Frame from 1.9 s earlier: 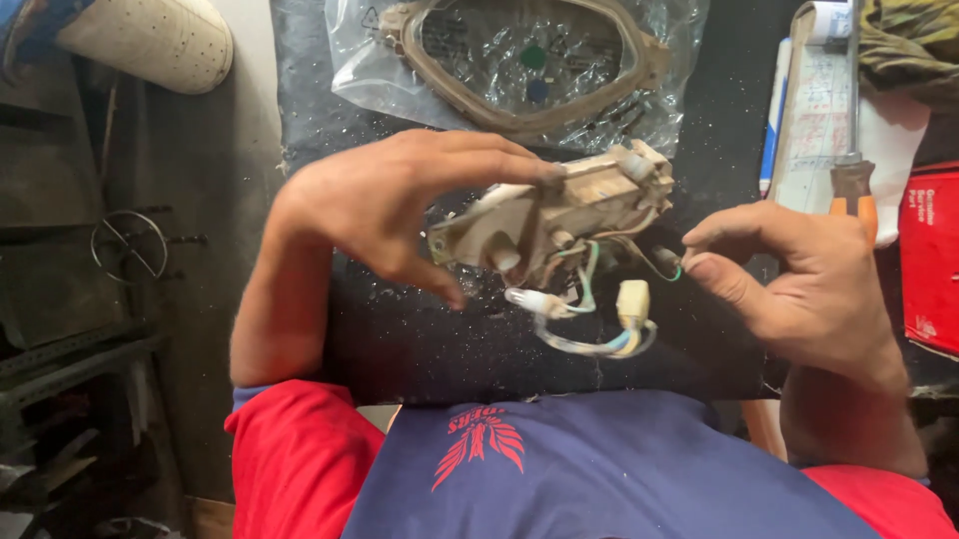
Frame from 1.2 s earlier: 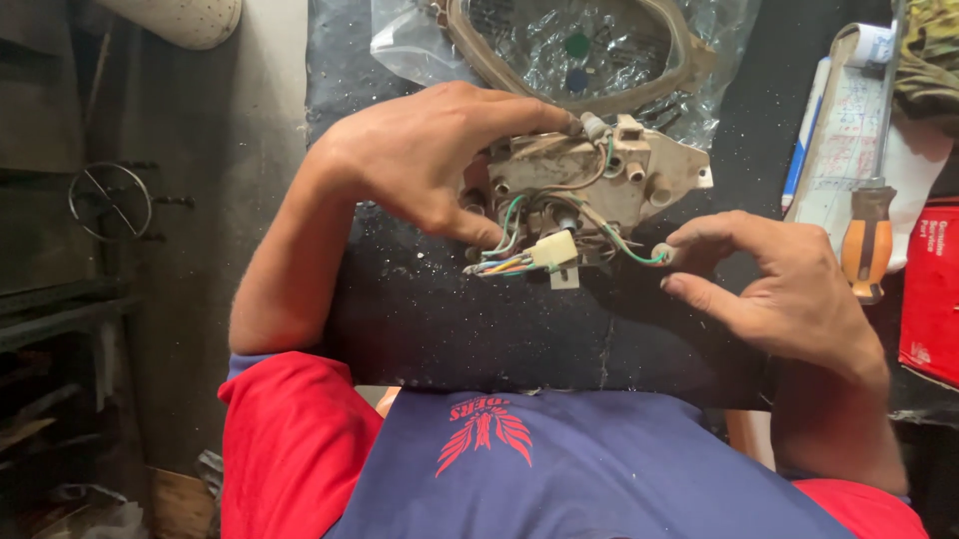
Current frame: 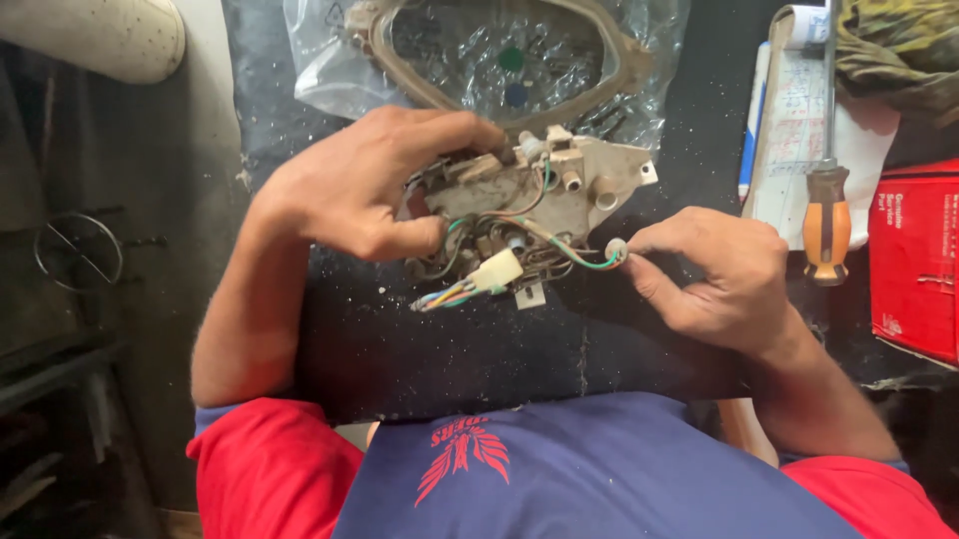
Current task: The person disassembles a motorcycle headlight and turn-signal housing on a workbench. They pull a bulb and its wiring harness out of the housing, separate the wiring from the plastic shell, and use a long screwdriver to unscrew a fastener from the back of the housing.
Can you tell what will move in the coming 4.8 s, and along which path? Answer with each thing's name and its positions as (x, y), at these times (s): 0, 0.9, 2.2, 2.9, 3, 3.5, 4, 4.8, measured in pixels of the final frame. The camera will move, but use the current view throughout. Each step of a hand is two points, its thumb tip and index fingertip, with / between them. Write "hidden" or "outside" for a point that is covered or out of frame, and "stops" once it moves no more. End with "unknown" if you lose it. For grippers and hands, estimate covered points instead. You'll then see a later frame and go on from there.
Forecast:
beige plastic instrument housing: (527, 198) (529, 192) (535, 177) (540, 184) (538, 182) (517, 202) (495, 221) (516, 219)
wiring harness with bulbs and connector: (509, 252) (505, 259) (516, 246) (511, 257) (507, 256) (513, 243) (519, 224) (539, 231)
left hand: (429, 224)/(497, 149) (429, 242)/(501, 158) (449, 218)/(495, 149) (444, 227)/(501, 148) (442, 224)/(498, 146) (464, 232)/(493, 164) (439, 214)/(489, 145) (462, 216)/(503, 148)
right hand: (625, 253)/(639, 243) (632, 253)/(641, 224) (553, 273)/(552, 242) (551, 285)/(542, 257) (551, 285)/(546, 255) (602, 268)/(620, 210) (719, 239)/(746, 214) (601, 263)/(613, 229)

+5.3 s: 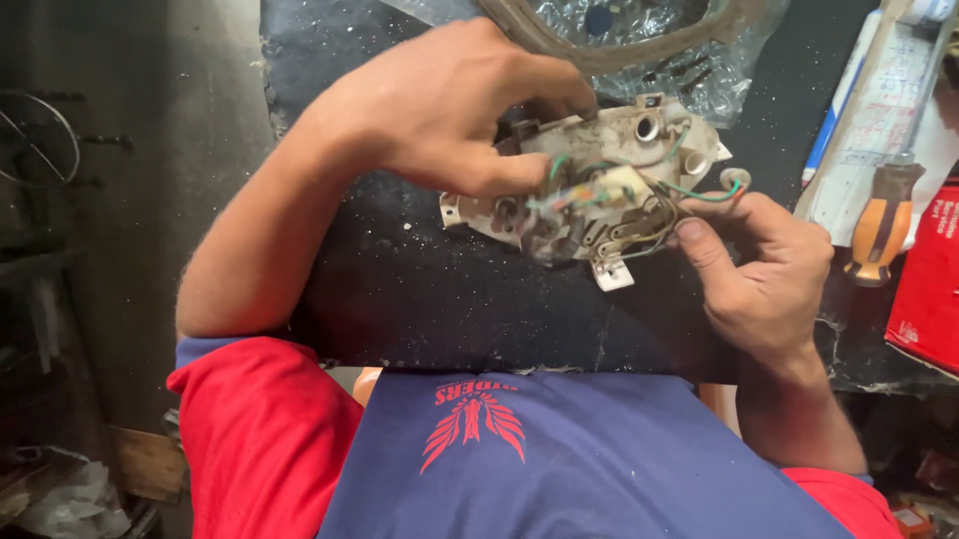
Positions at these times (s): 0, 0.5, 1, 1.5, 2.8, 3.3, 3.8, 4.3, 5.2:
beige plastic instrument housing: (592, 183) (601, 181) (592, 187) (589, 186) (581, 176) (582, 167) (560, 177) (561, 218) (539, 196)
wiring harness with bulbs and connector: (614, 187) (633, 182) (581, 163) (577, 157) (579, 172) (577, 163) (567, 165) (551, 184) (557, 154)
left hand: (534, 172)/(573, 115) (485, 256)/(614, 158) (496, 253)/(493, 209) (488, 247)/(500, 203) (528, 262)/(519, 127) (534, 249)/(529, 117) (512, 258)/(521, 95) (538, 278)/(491, 173) (513, 287)/(538, 242)
right hand: (685, 218)/(684, 202) (706, 224)/(655, 230) (678, 227)/(688, 209) (698, 204)/(732, 221) (627, 168)/(661, 179) (624, 161)/(648, 155) (630, 186)/(649, 172) (678, 299)/(632, 266) (655, 229)/(681, 216)

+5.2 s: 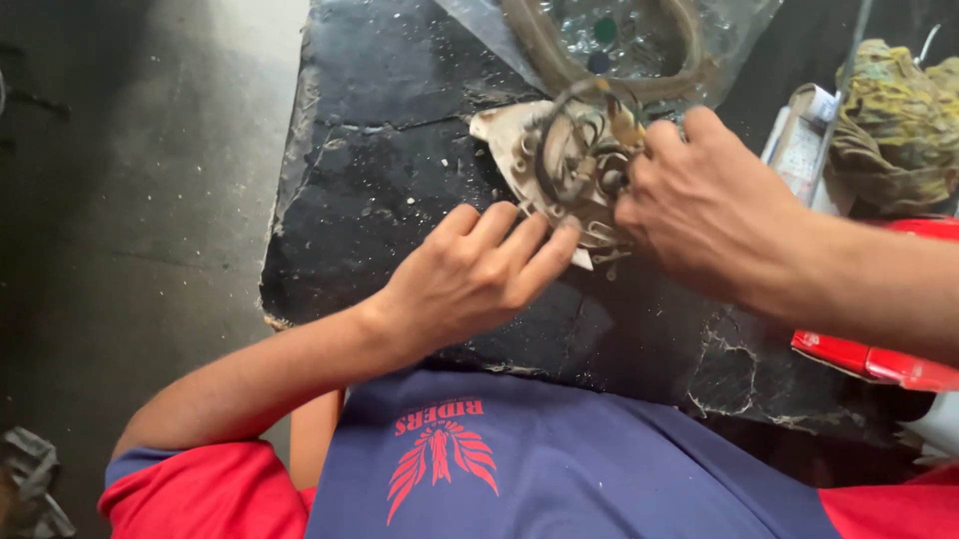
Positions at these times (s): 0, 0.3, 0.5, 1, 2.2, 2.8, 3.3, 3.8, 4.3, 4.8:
beige plastic instrument housing: (566, 177) (555, 202) (530, 222) (528, 250) (640, 197) (633, 196) (586, 188) (569, 188) (615, 192) (642, 199)
wiring harness with bulbs and connector: (596, 135) (599, 129) (587, 158) (613, 204) (725, 208) (717, 198) (661, 232) (719, 215) (758, 221) (747, 219)
left hand: (532, 258)/(562, 216) (583, 307)/(556, 218) (578, 337)/(458, 223) (537, 339)/(531, 215) (609, 285)/(607, 133) (613, 280)/(605, 134) (568, 249)/(581, 134) (521, 230)/(559, 182) (579, 268)/(599, 136) (585, 292)/(596, 124)
right hand: (648, 226)/(667, 218) (596, 274)/(633, 257) (579, 299)/(592, 290) (579, 333)/(581, 313) (597, 299)/(606, 263) (602, 283)/(599, 253) (591, 327)/(604, 304) (638, 327)/(645, 292) (695, 215)/(724, 185) (678, 273)/(706, 251)

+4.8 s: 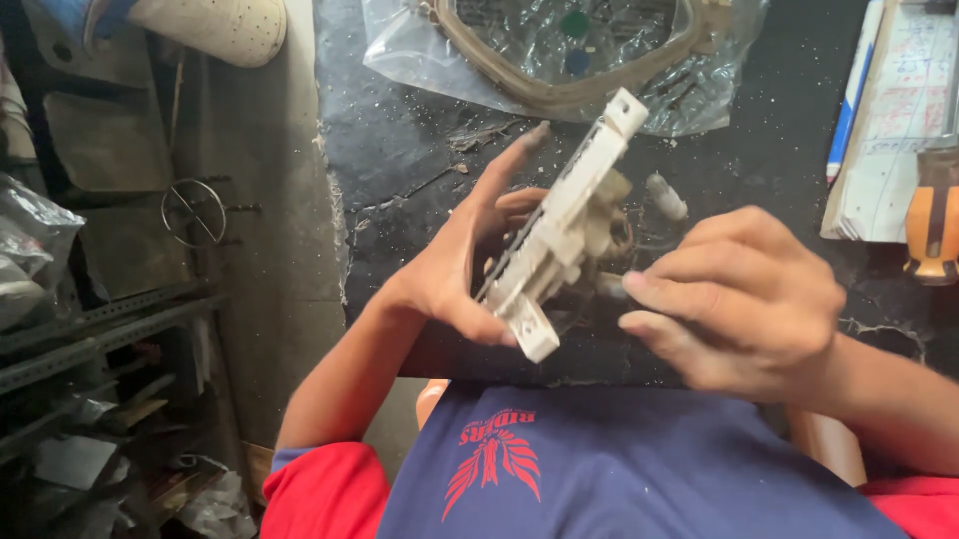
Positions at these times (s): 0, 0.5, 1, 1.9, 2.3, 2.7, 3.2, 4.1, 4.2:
beige plastic instrument housing: (566, 225) (585, 255) (590, 262) (559, 282) (531, 242) (522, 200) (520, 196) (507, 188) (509, 193)
wiring harness with bulbs and connector: (626, 255) (641, 272) (627, 296) (602, 338) (613, 317) (615, 181) (623, 188) (649, 170) (635, 162)
left hand: (512, 337)/(532, 140) (543, 360)/(535, 153) (595, 358)/(622, 134) (543, 369)/(593, 245) (509, 315)/(586, 171) (469, 192)/(578, 116) (454, 218)/(539, 147) (515, 286)/(533, 89) (518, 288)/(543, 93)
right hand: (636, 296)/(647, 274) (639, 302)/(634, 262) (626, 328)/(637, 305) (625, 363)/(657, 356) (675, 314)/(661, 304) (741, 156)/(735, 106) (732, 130)/(737, 67) (699, 260)/(726, 114) (657, 314)/(694, 130)

